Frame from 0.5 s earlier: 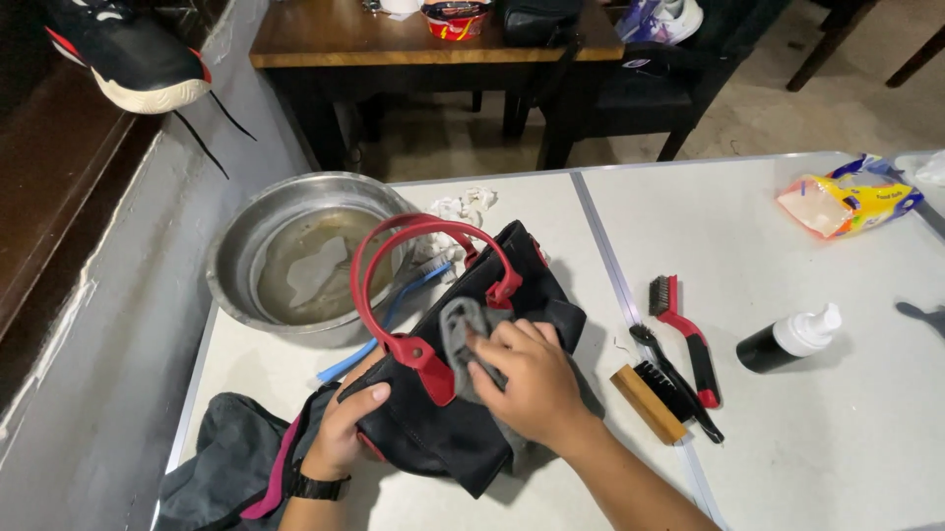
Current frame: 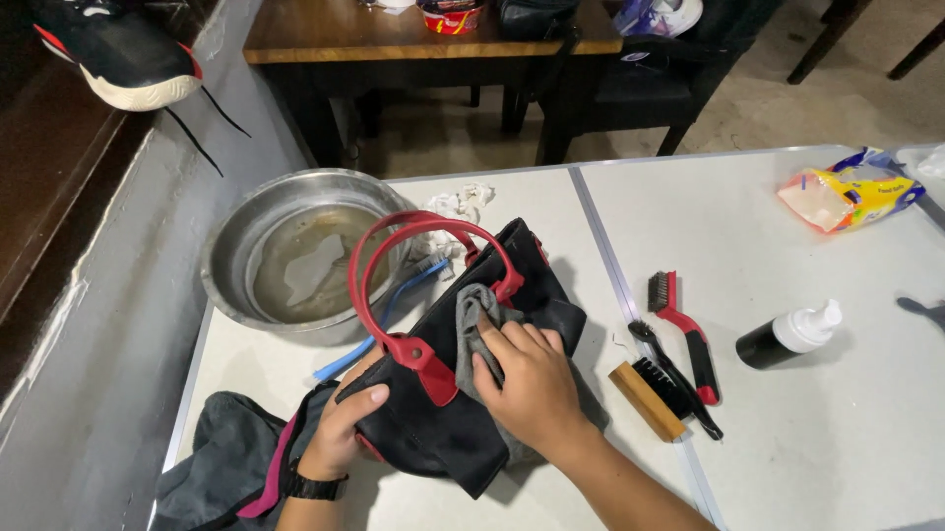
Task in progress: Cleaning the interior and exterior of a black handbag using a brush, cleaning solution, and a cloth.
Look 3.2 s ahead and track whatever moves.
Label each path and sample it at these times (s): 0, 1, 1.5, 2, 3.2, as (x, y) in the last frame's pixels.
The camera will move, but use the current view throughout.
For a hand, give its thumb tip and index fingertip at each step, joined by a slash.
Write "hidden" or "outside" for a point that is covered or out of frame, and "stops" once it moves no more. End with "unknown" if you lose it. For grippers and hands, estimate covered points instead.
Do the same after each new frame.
black handbag with red handles: (461, 367) (470, 369) (477, 371) stops
small gray cleaning cloth: (481, 342) (488, 382) (491, 382) (488, 383) (503, 374)
left hand: (385, 386)/(412, 338) (393, 385)/(424, 341) (393, 386)/(429, 345) (394, 384)/(408, 411) (397, 383)/(423, 387)
right hand: (477, 358)/(477, 321) (491, 394)/(466, 351) (496, 399)/(471, 354) (495, 398)/(469, 354) (496, 381)/(498, 317)

